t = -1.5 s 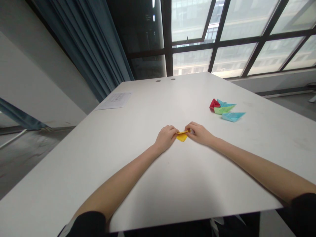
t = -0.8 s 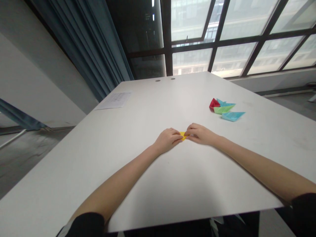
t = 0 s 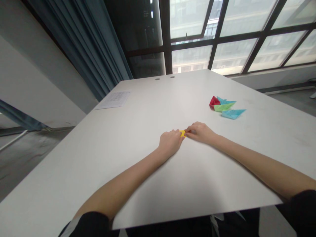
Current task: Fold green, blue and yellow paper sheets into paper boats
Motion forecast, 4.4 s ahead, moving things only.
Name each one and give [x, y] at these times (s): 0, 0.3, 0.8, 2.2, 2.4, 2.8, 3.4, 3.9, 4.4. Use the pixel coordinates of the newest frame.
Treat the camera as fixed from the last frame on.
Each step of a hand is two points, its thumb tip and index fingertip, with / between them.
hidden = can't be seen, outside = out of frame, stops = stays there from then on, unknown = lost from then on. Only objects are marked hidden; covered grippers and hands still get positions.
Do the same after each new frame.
yellow paper boat: [183, 133] [182, 133] [181, 133] [184, 129] [182, 128] [182, 126] [184, 129] [182, 129] [180, 133]
left hand: [184, 137]/[181, 136] [183, 138]/[181, 136] [182, 137]/[178, 131] [179, 131]/[179, 126] [177, 128]/[179, 124] [179, 130]/[179, 126] [178, 136]/[183, 138] [180, 132]/[179, 123] [178, 128]/[179, 129]
right hand: [186, 134]/[186, 134] [186, 134]/[186, 134] [185, 133]/[183, 131] [187, 127]/[183, 123] [187, 126]/[184, 123] [186, 128]/[184, 123] [186, 124]/[186, 125] [186, 125]/[185, 123] [184, 128]/[182, 128]

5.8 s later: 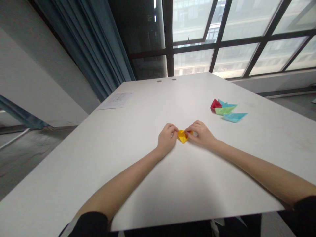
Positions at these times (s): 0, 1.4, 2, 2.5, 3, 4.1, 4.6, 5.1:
yellow paper boat: [183, 136] [183, 136] [183, 126] [184, 125] [181, 129] [187, 136] [187, 135] [191, 130]
left hand: [175, 132]/[179, 133] [181, 132]/[181, 129] [183, 131]/[180, 123] [181, 130]/[179, 122] [181, 130]/[178, 126] [187, 135]/[184, 136] stops
right hand: [188, 133]/[185, 133] [186, 132]/[184, 132] [188, 125]/[187, 125] [187, 126]/[187, 126] [183, 131]/[183, 130] [184, 129]/[186, 129] [187, 125]/[187, 129] [196, 118]/[191, 123]

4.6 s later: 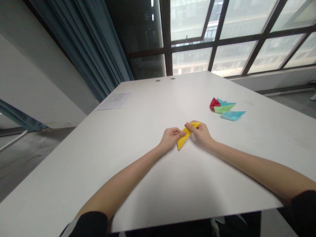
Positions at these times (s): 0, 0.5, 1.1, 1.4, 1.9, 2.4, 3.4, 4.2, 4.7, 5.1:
yellow paper boat: [187, 134] [190, 129] [185, 129] [181, 124] [179, 124] [181, 131] [183, 136] [186, 137] stops
left hand: [187, 134]/[183, 136] [186, 134]/[183, 136] [183, 130]/[180, 132] [181, 128]/[178, 128] [180, 128]/[179, 124] [176, 129]/[175, 131] [176, 135]/[179, 134] [180, 133]/[180, 134] stops
right hand: [187, 124]/[186, 128] [195, 117]/[191, 122] [189, 122]/[187, 122] [185, 126]/[184, 125] [186, 128]/[183, 126] [188, 131]/[184, 131] [187, 137]/[182, 132] [188, 140]/[184, 134] stops

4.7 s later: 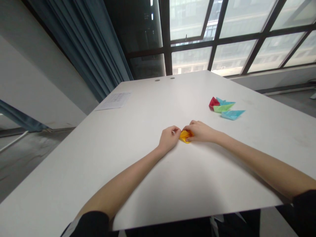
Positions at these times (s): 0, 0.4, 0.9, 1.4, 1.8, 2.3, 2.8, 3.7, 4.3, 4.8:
yellow paper boat: [186, 136] [186, 136] [185, 136] [186, 136] [187, 136] [186, 135] [208, 124] [243, 122] stops
left hand: [179, 131]/[181, 133] [179, 131]/[181, 133] [179, 131]/[180, 132] [179, 132]/[180, 133] [180, 131]/[181, 133] [171, 128]/[169, 124] [172, 132]/[169, 124] [172, 132]/[168, 124] [173, 132]/[168, 124] [177, 135]/[173, 123]
right hand: [187, 140]/[184, 133] [188, 138]/[184, 133] [188, 135]/[186, 136] [187, 135]/[187, 135] [186, 133]/[187, 133] [188, 132]/[188, 133] [214, 119]/[210, 122] [242, 115]/[240, 115] [187, 136]/[182, 122] [189, 136]/[184, 121]

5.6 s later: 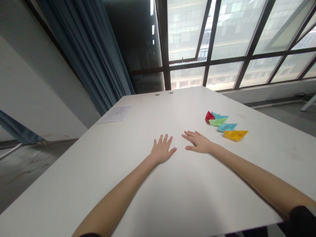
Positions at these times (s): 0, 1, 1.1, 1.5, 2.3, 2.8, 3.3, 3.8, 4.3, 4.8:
yellow paper boat: [236, 135] [236, 135] [236, 135] [236, 135] [232, 136] [194, 136] [173, 141] [166, 138] [169, 149] [174, 142]

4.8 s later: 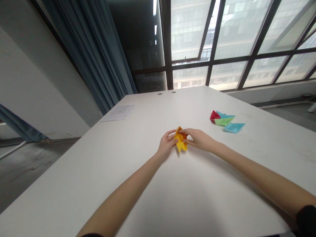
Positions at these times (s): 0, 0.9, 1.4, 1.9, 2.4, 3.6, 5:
yellow paper boat: [181, 140] [183, 143] [182, 140] [180, 138] [181, 136] [179, 133] [182, 128]
left hand: [179, 140]/[176, 131] [182, 147]/[180, 131] [180, 142]/[178, 135] [179, 140]/[176, 135] [188, 145]/[184, 138] [171, 132]/[173, 129] [173, 136]/[166, 127]
right hand: [185, 140]/[179, 134] [188, 137]/[182, 134] [185, 140]/[182, 139] [186, 134]/[185, 135] [185, 133]/[185, 136] [186, 137]/[184, 130] [202, 120]/[200, 118]

